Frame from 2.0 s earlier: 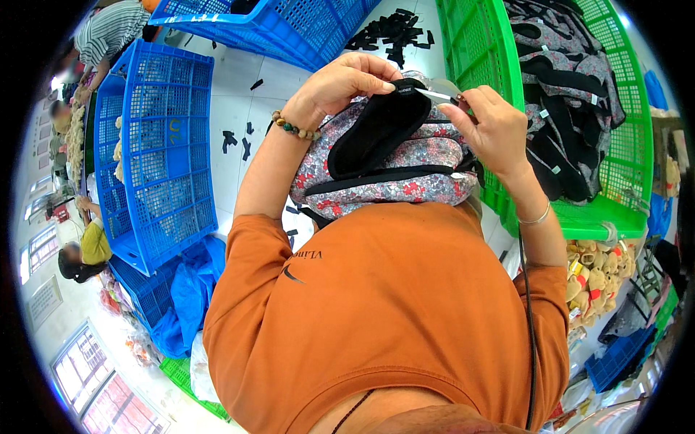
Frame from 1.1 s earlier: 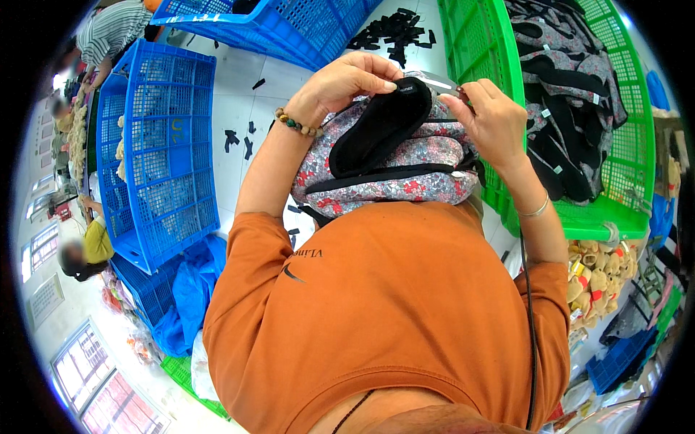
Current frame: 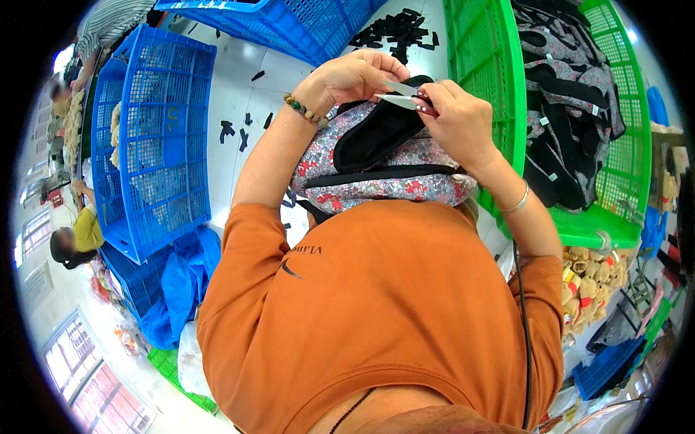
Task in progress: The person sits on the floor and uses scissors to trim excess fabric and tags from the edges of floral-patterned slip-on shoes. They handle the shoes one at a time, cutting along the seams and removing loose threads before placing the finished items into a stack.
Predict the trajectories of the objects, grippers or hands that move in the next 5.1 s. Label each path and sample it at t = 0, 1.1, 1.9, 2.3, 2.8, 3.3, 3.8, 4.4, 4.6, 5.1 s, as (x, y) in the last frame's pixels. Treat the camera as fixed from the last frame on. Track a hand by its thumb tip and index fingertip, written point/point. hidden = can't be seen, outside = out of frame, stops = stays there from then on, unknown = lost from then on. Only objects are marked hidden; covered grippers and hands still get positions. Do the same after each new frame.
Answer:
small metal scissors: (413, 99) (438, 57) (431, 96) (429, 94) (453, 68) (477, 53) (475, 50) (433, 77) (437, 75) (455, 75)
floral slip-on shoe: (379, 128) (382, 130) (380, 128) (380, 127) (385, 129) (390, 128) (384, 126) (379, 126) (381, 121) (370, 65)
left hand: (393, 84)/(403, 77) (397, 90)/(405, 78) (395, 94)/(402, 80) (395, 94)/(403, 80) (394, 95)/(405, 81) (400, 95)/(410, 80) (398, 93)/(406, 78) (398, 89)/(407, 76) (373, 131)/(381, 93) (362, 44)/(379, 47)
right hand: (412, 104)/(426, 96) (420, 76)/(417, 76) (432, 107)/(457, 98) (426, 106)/(453, 98) (429, 96)/(453, 83) (464, 65)/(466, 56) (452, 48)/(461, 59) (431, 97)/(431, 74) (434, 94)/(435, 73) (441, 93)/(448, 73)

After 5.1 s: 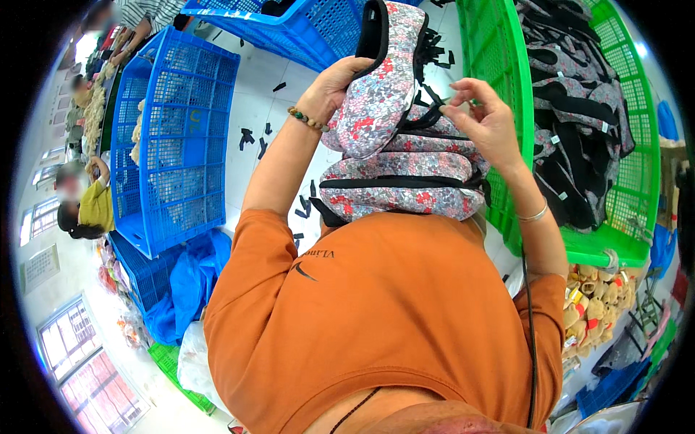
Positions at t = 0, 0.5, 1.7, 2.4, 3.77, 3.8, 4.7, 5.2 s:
small metal scissors: (460, 91) (461, 116) (461, 112) (478, 112) (464, 106) (464, 107) (475, 102) (500, 87)
floral slip-on shoe: (382, 80) (406, 77) (400, 69) (418, 76) (412, 113) (412, 113) (418, 130) hidden
left hand: (375, 61)/(391, 64) (404, 53)/(421, 58) (398, 49)/(419, 59) (412, 53)/(430, 55) (408, 126)/(401, 107) (409, 126)/(401, 108) (431, 142)/(422, 121) outside
right hand: (447, 108)/(454, 89) (454, 130)/(463, 114) (458, 121)/(460, 122) (464, 117)/(465, 109) (461, 116)/(485, 115) (459, 118)/(483, 117) (470, 105)/(488, 117) (492, 91)/(507, 108)

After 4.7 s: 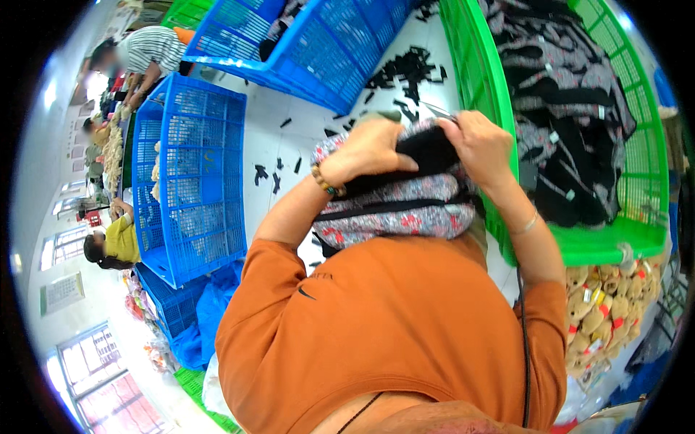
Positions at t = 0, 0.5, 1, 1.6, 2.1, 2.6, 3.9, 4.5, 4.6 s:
small metal scissors: (447, 117) (471, 97) (460, 107) (445, 118) (445, 128) (458, 131) (462, 144) stops
floral slip-on shoe: (410, 154) (410, 154) (384, 148) (415, 123) (413, 144) (412, 147) (418, 155) (416, 161) (416, 161)
left hand: (412, 164)/(404, 146) (299, 28)/(288, 17) (416, 154)/(403, 147) (385, 121)/(397, 118) (412, 144)/(417, 124) (412, 129)/(420, 123) (426, 133)/(433, 132) (443, 132)/(446, 134) (444, 131)/(448, 135)
right hand: (442, 121)/(464, 129) (463, 103)/(484, 116) (452, 113)/(473, 125) (446, 121)/(451, 131) (441, 127)/(450, 138) (451, 145)/(468, 139) (458, 155)/(485, 146) (453, 155)/(479, 148) (454, 156)/(480, 148)

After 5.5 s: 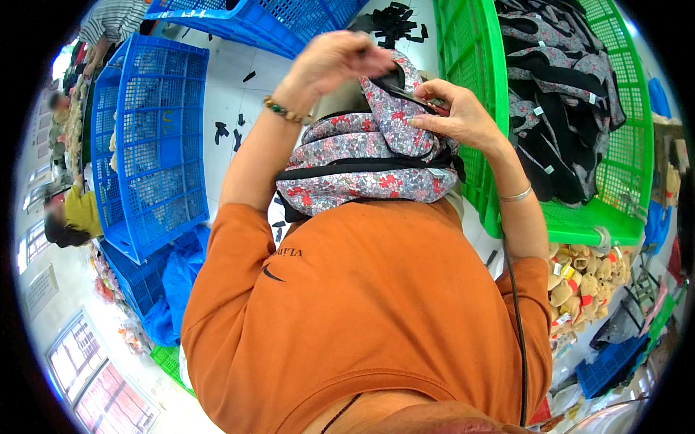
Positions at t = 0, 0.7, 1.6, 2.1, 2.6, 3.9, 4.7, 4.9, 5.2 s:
small metal scissors: (428, 104) (407, 131) (497, 61) (504, 57) (453, 83) (491, 52) (448, 87) (468, 66) (438, 85)
floral slip-on shoe: (400, 106) (414, 66) (393, 80) (386, 93) (385, 102) (382, 99) (374, 99) (374, 97) (376, 105)
left hand: (364, 36)/(376, 48) (406, 68)/(409, 71) (360, 95)/(386, 60) (345, 100)/(377, 71) (344, 104)/(380, 78) (339, 108)/(371, 77) (339, 102)/(367, 77) (338, 102)/(367, 76) (341, 104)/(377, 81)
right hand: (412, 123)/(418, 101) (413, 134)/(413, 120) (477, 61)/(479, 55) (484, 59)/(482, 66) (451, 89)/(457, 78) (482, 57)/(482, 65) (448, 97)/(471, 90) (463, 74)/(480, 81) (430, 96)/(440, 84)

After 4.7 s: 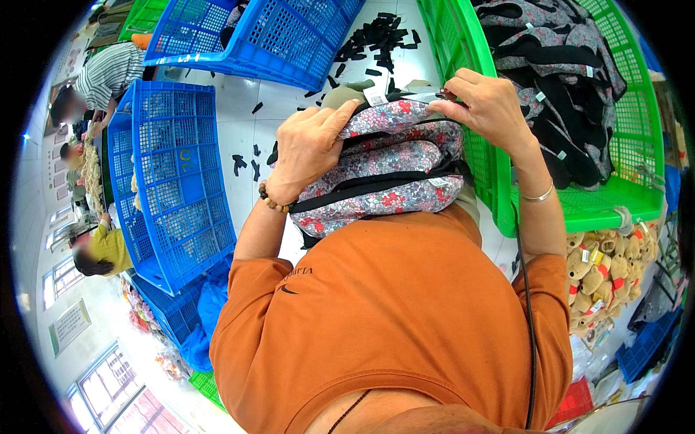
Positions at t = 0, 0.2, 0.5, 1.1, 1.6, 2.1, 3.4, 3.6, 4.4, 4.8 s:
small metal scissors: (434, 95) (450, 70) (423, 96) (432, 82) (477, 49) (448, 80) (429, 94) (429, 84) (430, 77) (427, 82)
floral slip-on shoe: (367, 120) (367, 119) (370, 126) (359, 116) (361, 102) (341, 108) (362, 116) (367, 132) (361, 116) (362, 115)
left hand: (335, 128)/(356, 101) (334, 129)/(355, 100) (338, 130)/(366, 103) (329, 118)/(352, 93) (332, 109)/(344, 83) (324, 105)/(341, 92) (378, 116)/(402, 143) (383, 119)/(407, 148) (376, 115)/(401, 139) (377, 115)/(402, 135)
right hand: (436, 106)/(458, 94) (446, 79)/(466, 81) (417, 109)/(426, 94) (419, 102)/(422, 94) (460, 61)/(462, 69) (429, 85)/(438, 87) (421, 107)/(437, 87) (430, 92)/(436, 78) (426, 89)/(448, 85) (422, 96)/(445, 92)

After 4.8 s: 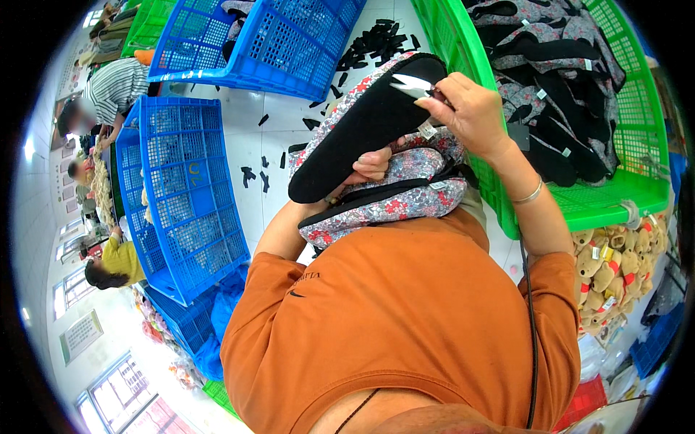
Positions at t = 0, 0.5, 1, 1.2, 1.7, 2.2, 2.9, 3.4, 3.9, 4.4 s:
small metal scissors: (424, 89) (422, 87) (424, 86) (422, 87) (411, 103) (410, 110) (428, 85) (425, 89) (423, 114) (413, 96)
floral slip-on shoe: (363, 126) (363, 127) (363, 127) (363, 128) (363, 128) (352, 102) (397, 115) (394, 133) (369, 131) (344, 146)
right hand: (419, 104)/(442, 97) (416, 100)/(438, 96) (421, 101)/(441, 91) (414, 101)/(436, 95) (412, 118)/(433, 106) (409, 128)/(417, 122) (413, 108)/(411, 96) (408, 113)/(410, 94) (425, 136)/(402, 116) (392, 132)/(416, 107)

